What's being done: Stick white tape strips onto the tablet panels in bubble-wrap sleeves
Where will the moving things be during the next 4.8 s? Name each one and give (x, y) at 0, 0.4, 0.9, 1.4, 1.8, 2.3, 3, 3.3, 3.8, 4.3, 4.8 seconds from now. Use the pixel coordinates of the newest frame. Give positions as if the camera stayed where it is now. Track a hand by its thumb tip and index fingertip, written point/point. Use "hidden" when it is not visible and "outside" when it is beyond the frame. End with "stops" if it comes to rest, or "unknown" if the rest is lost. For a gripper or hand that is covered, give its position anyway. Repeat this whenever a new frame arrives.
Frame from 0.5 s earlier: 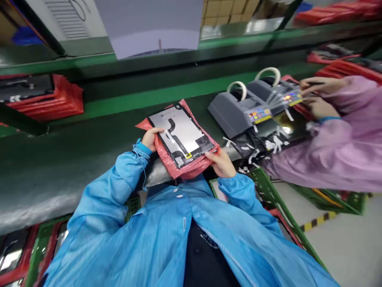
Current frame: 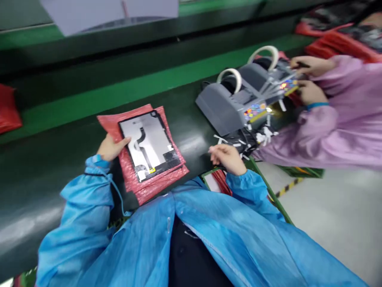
white tape strip: hidden (254, 127) (146, 131) (146, 132) (148, 131) hidden hidden hidden hidden hidden hidden
white tape strip: hidden hidden hidden hidden hidden hidden (253, 126) (254, 128) (173, 140) stops
white tape strip: hidden hidden hidden hidden hidden hidden (265, 121) (277, 122) (181, 121) (176, 120) (174, 122)
left hand: (133, 135)/(128, 131) (122, 136)/(119, 133) (147, 155)/(150, 138) (147, 157)/(151, 139) (145, 154)/(149, 135) (141, 141)/(144, 130) (151, 139)/(152, 130) (159, 140)/(158, 132) (173, 140)/(168, 145) (167, 138)/(165, 142) (165, 138)/(165, 143)
right hand: (207, 149)/(211, 154) (260, 123)/(259, 132) (150, 129)/(153, 132) (150, 131)/(152, 135) (159, 130)/(171, 131) (252, 124)/(247, 134) (257, 121)/(262, 126) (254, 125)/(273, 128) (174, 140)/(183, 124) (168, 137)/(177, 124) (170, 138)/(174, 124)

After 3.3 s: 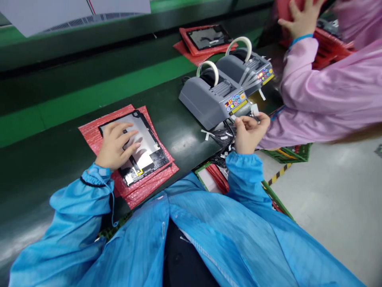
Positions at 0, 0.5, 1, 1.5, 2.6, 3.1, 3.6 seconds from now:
white tape strip: (235, 119) (154, 140) stops
white tape strip: (254, 110) (158, 120) (155, 119) (155, 121) (149, 134) (151, 135) (151, 136)
left hand: (140, 141)/(139, 133) (154, 140)/(150, 146) (149, 139)/(148, 144) (149, 139)/(149, 144) (145, 133)/(144, 138) (148, 134)/(146, 140) (148, 136)/(149, 137)
right hand: (234, 116)/(251, 117) (154, 140)/(163, 123) (150, 138)/(158, 123) (153, 139)/(157, 124) (147, 133)/(154, 134) (153, 134)/(156, 136) (158, 139)/(151, 139)

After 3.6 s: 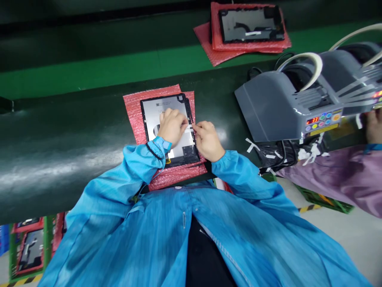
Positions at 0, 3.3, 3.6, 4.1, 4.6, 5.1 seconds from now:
tablet panel on red bubble sleeve: hidden (168, 96) (169, 142) (168, 137) (171, 140) (171, 140)
small bundle of sleeved panels: hidden (188, 142) (176, 190) (171, 184) (174, 188) (174, 188)
white tape strip: (190, 126) (80, 133) stops
white tape strip: hidden hidden hidden (301, 138) (198, 123) (165, 122)
left hand: (186, 124)/(187, 126) (153, 103)/(153, 104) (153, 131)/(152, 128) (144, 136)/(128, 115) (160, 137)/(165, 130) (163, 144)/(168, 129)
right hand: (196, 130)/(187, 129) (234, 103)/(205, 110) (191, 158)/(195, 150) (303, 134)/(291, 143) (201, 121)/(207, 127) (170, 120)/(171, 124)

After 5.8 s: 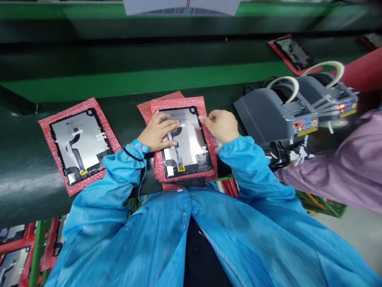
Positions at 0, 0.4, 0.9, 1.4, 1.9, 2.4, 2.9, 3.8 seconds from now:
white tape strip: hidden hidden (292, 137) (292, 140) (207, 135) (205, 136) (202, 138) (202, 139)
white tape strip: hidden hidden (307, 137) (325, 139) (221, 117) (217, 118) (212, 121) (205, 130)
left hand: (176, 146)/(179, 127) (179, 136)/(178, 127) (183, 130)/(186, 124) (194, 133)/(191, 126) (204, 134)/(198, 138) (200, 135)/(194, 139) (197, 137)/(194, 141) (199, 127)/(195, 130)
right hand: (199, 120)/(208, 127) (295, 129)/(287, 143) (298, 138)/(299, 143) (289, 136)/(308, 141) (208, 133)/(220, 123) (202, 133)/(214, 124) (200, 137)/(208, 125) (210, 129)/(206, 133)

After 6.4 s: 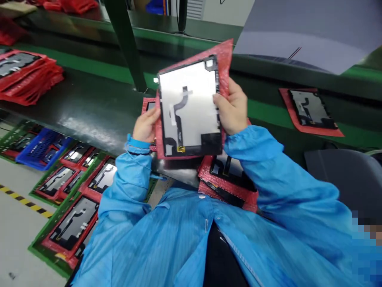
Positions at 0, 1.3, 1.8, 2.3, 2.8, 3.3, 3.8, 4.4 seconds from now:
tablet panel on red bubble sleeve: (191, 105) (159, 123) (164, 121) stops
tablet panel on red bubble sleeve: (312, 110) hidden hidden (245, 152) stops
white tape strip: (187, 93) (158, 113) (161, 112) (164, 111) stops
white tape strip: hidden (168, 125) (172, 123) (177, 121) stops
white tape strip: hidden (168, 123) (172, 121) (177, 119) stops
white tape strip: hidden hidden hidden hidden outside (255, 138) (244, 138) (248, 139)
left hand: (162, 108)/(166, 110) (143, 120)/(142, 120) (178, 121)/(173, 112) (221, 145)/(216, 126) (235, 134)/(231, 129) (235, 152)/(241, 144) (237, 152)/(241, 145) (238, 150)/(241, 140)

